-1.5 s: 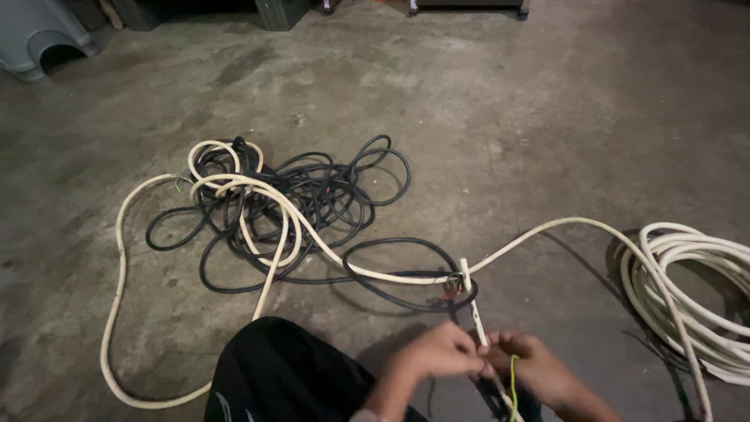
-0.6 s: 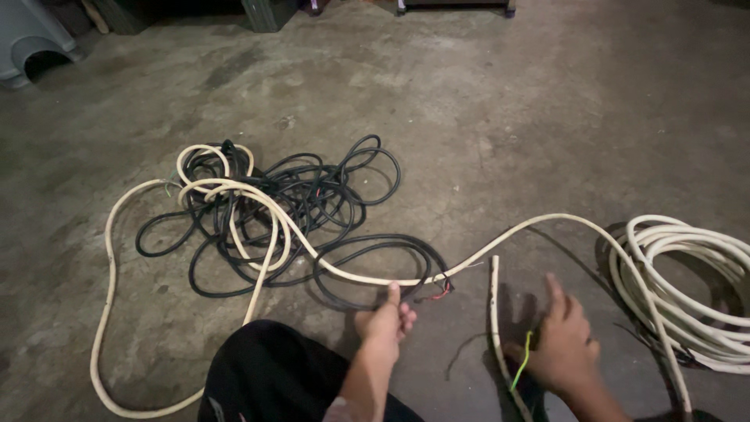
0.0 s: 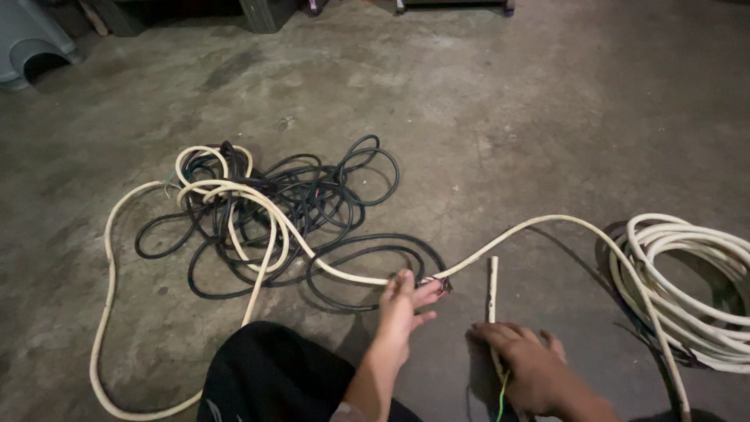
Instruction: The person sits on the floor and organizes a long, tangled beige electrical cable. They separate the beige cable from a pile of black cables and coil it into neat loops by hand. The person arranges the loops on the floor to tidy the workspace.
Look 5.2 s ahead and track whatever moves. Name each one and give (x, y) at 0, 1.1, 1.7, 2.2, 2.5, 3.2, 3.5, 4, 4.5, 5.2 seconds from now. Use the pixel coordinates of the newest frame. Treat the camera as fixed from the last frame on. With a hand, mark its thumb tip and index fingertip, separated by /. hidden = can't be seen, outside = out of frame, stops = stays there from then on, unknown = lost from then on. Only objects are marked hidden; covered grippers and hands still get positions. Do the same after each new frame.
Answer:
long beige electrical cable: (340, 274) (340, 283) (346, 275) (338, 263) (334, 256) (343, 268) (339, 257) (334, 261) (346, 261) (360, 252)
tangled black cable: (293, 209) (294, 204) (294, 205) (294, 204) (296, 203) (297, 207) (299, 205) (302, 210) (311, 213) (299, 217)
left hand: (406, 272)/(414, 269) (416, 287)/(404, 287) (432, 328)/(417, 315) (419, 312)/(403, 289) (405, 300)/(386, 274) (428, 310)/(414, 298) (400, 300)/(386, 277) (406, 306)/(392, 302) (415, 305)/(404, 297) (321, 270)/(290, 229)
right hand: (507, 392)/(473, 331) (519, 311)/(517, 287) (472, 339)/(465, 300) (481, 323)/(486, 307) (511, 308)/(519, 302) (462, 328)/(464, 310) (476, 310)/(487, 320) (510, 304)/(516, 305) (445, 331)/(453, 321) (658, 274)/(668, 293)

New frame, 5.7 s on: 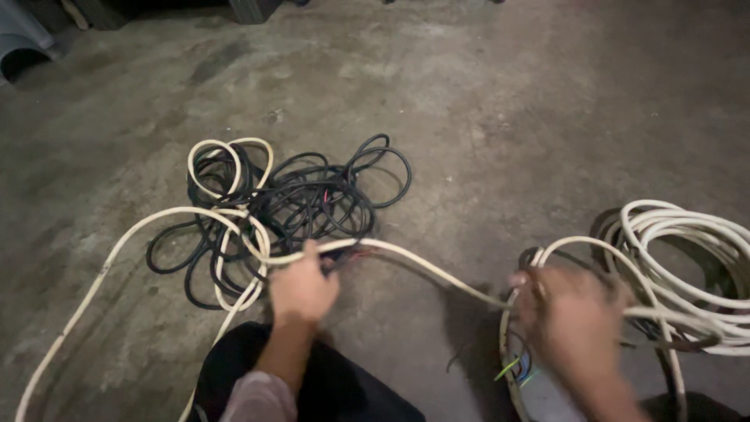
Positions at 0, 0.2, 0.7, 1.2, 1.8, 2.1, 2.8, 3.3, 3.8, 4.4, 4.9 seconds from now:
long beige electrical cable: (375, 244) (382, 281) (410, 301) (393, 296) (422, 317) (419, 307) (423, 319) (419, 304) (423, 318) (435, 346) (431, 318)
left hand: (333, 272)/(316, 255) (393, 290)/(370, 282) (409, 297)/(383, 301) (370, 272)/(340, 272) (393, 313)/(406, 273) (409, 309)/(407, 297) (402, 317)/(400, 310) (410, 305)/(400, 304) (425, 326)/(395, 323) (457, 356)/(426, 346) (417, 329)/(383, 309)
right hand: (519, 290)/(532, 279) (436, 346)/(447, 292) (442, 340)/(441, 315) (517, 285)/(520, 302) (537, 284)/(535, 304) (541, 272)/(544, 279) (495, 325)/(501, 307) (526, 323)/(502, 283) (473, 324)/(492, 324) (469, 353)/(452, 331) (492, 316)/(489, 306)

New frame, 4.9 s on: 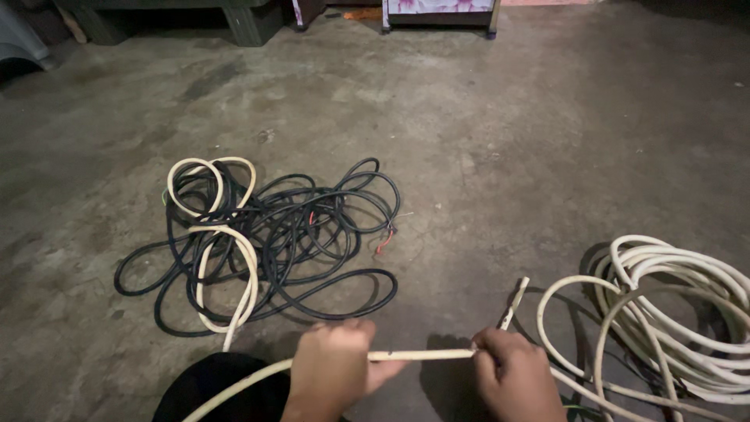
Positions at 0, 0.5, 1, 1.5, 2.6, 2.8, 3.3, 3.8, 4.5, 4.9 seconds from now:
long beige electrical cable: (416, 354) (423, 378) (414, 384) (414, 352) (413, 372) (416, 343) (349, 343) (414, 306) (413, 313) (443, 269)
tangled black cable: (272, 234) (272, 234) (272, 234) (272, 234) (272, 234) (272, 234) (272, 234) (272, 234) (272, 234) (274, 272)
left hand: (401, 365)/(366, 343) (435, 381)/(399, 364) (410, 366)/(374, 368) (368, 335)/(338, 331) (393, 373)/(390, 365) (371, 332)/(371, 324) (409, 385)/(417, 363) (377, 322)/(365, 319) (440, 398)/(427, 390) (382, 334)/(339, 293)
right hand: (479, 353)/(476, 341) (453, 387)/(456, 375) (446, 387)/(446, 364) (462, 359)/(472, 359) (436, 371)/(445, 344) (475, 347)/(488, 329) (423, 385)/(429, 364) (478, 346)/(492, 342) (431, 357)/(450, 346) (515, 306)/(541, 325)

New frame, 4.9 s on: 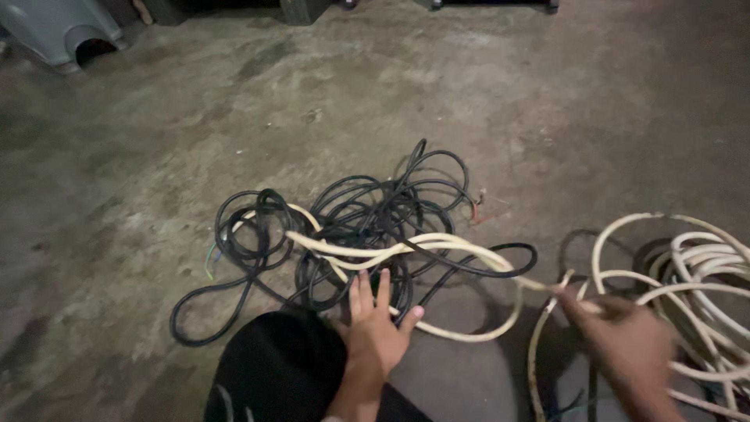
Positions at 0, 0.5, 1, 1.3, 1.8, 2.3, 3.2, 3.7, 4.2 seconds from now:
long beige electrical cable: (486, 254) (558, 283) (536, 290) (523, 285) (551, 261) (556, 298) (536, 287) (533, 300) (541, 324)
tangled black cable: (346, 234) (355, 238) (361, 241) (352, 237) (334, 238) (363, 227) (214, 240) (205, 240) (212, 247)
left hand: (422, 311)/(383, 269) (406, 309)/(344, 271) (398, 319)/(359, 281) (360, 300)/(340, 276) (381, 311)/(342, 271) (421, 292)/(409, 274) (390, 267)/(393, 249) (314, 258)/(297, 255) (441, 285)/(426, 297)
right hand: (561, 296)/(586, 318) (627, 312)/(650, 310) (437, 349)/(443, 334) (535, 294)/(544, 294) (671, 301)/(695, 310) (687, 329)/(696, 319) (690, 317)/(693, 321) (680, 319)/(684, 334) (583, 313)/(594, 301)

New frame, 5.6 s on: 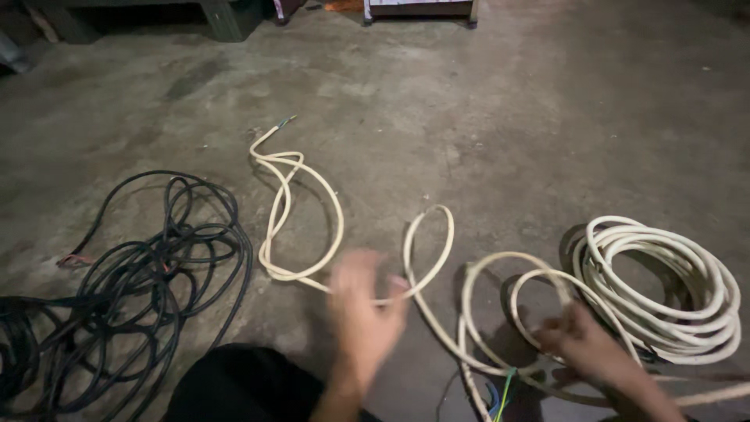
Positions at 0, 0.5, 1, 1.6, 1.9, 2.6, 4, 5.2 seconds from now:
long beige electrical cable: (428, 314) (421, 295) (403, 285) (412, 287) (405, 271) (404, 279) (388, 277) (432, 275)
left hand: (400, 284)/(379, 259) (464, 386)/(449, 335) (386, 294)/(378, 289) (366, 259)/(381, 267) (424, 270)/(440, 285) (458, 305)/(449, 300) (344, 302)/(333, 263) (419, 319)/(414, 319)
right hand: (536, 329)/(554, 317) (626, 291)/(632, 279) (545, 368)/(568, 345) (525, 341)/(549, 326) (516, 323)/(538, 282) (479, 328)/(472, 331) (516, 391)/(500, 343) (490, 317)/(523, 268)

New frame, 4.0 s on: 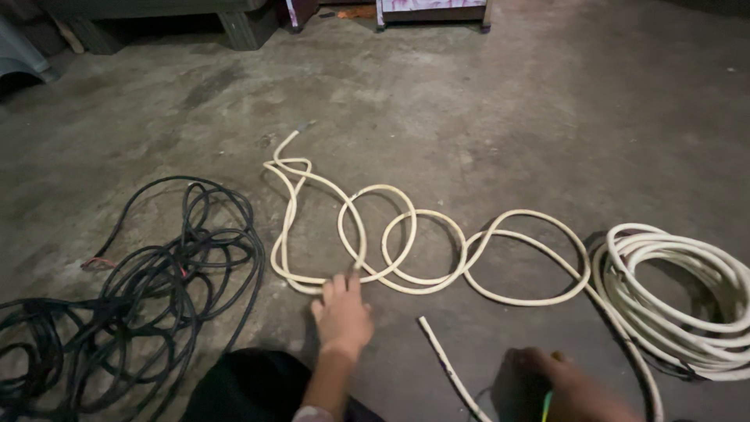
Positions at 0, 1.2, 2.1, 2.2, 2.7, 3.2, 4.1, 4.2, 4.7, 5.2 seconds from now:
long beige electrical cable: (410, 284) (454, 283) (486, 286) (487, 287) (483, 293) (477, 294) (478, 317) (476, 319) (477, 311) (426, 261)
left hand: (366, 308)/(355, 269) (441, 327)/(436, 326) (495, 392)/(470, 369) (461, 351)/(440, 313) (450, 349)/(445, 348) (410, 260)/(412, 251) (446, 385)/(451, 323) (445, 372)/(450, 325) (480, 404)/(455, 325) (437, 267)/(379, 235)
right hand: (541, 404)/(523, 353) (516, 326)/(550, 277) (549, 374)/(545, 323) (550, 379)/(546, 325) (517, 376)/(528, 318) (496, 379)/(511, 327) (514, 398)/(506, 347) (506, 395)/(506, 345) (579, 314)/(594, 298) (557, 377)/(576, 382)

